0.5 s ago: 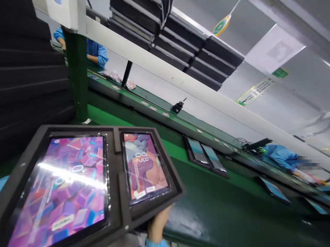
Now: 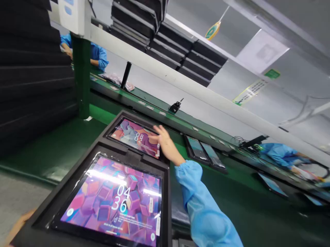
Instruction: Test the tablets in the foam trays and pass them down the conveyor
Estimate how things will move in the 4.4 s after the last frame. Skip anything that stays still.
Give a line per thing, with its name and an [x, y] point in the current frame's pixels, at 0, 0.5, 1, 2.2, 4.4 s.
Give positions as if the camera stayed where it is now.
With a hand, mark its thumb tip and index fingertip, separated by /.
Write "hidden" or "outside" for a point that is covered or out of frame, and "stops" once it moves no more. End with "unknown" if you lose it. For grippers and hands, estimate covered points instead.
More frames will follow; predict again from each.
right hand: [159, 135]/[153, 136] [156, 136]/[152, 133] [148, 143]/[144, 138] [151, 140]/[146, 141] [164, 140]/[170, 136]

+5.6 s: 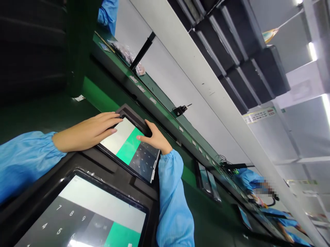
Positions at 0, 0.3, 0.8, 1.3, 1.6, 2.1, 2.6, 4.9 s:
right hand: [136, 136]/[144, 119] [138, 131]/[144, 119] [139, 132]/[147, 119] [131, 160]/[146, 129] [146, 138]/[155, 124] [137, 132]/[145, 119] [135, 133]/[145, 120] outside/[157, 222]

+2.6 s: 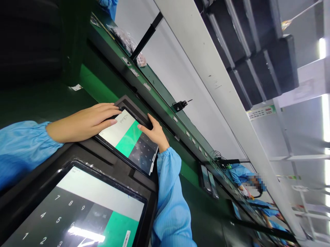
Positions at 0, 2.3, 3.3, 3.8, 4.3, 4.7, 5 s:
right hand: [136, 126]/[146, 113] outside/[155, 212] outside/[154, 211] outside/[156, 224] outside outside outside

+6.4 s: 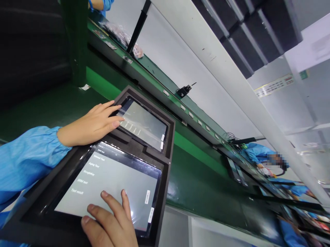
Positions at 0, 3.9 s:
black foam tray with two tablets: [125, 152] [204, 142]
left hand: [118, 123]/[125, 120] [132, 119]/[137, 114]
right hand: [79, 228]/[78, 219] [200, 144]/[197, 142]

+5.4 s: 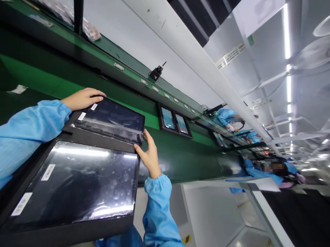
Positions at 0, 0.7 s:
right hand: [136, 146]/[145, 130] [118, 225]/[139, 179]

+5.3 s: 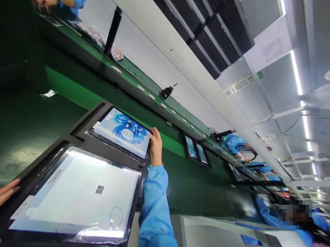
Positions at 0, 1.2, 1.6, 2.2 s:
right hand: [150, 135]/[153, 128] [144, 131]/[142, 128] [140, 160]/[149, 146] [137, 188]/[149, 173]

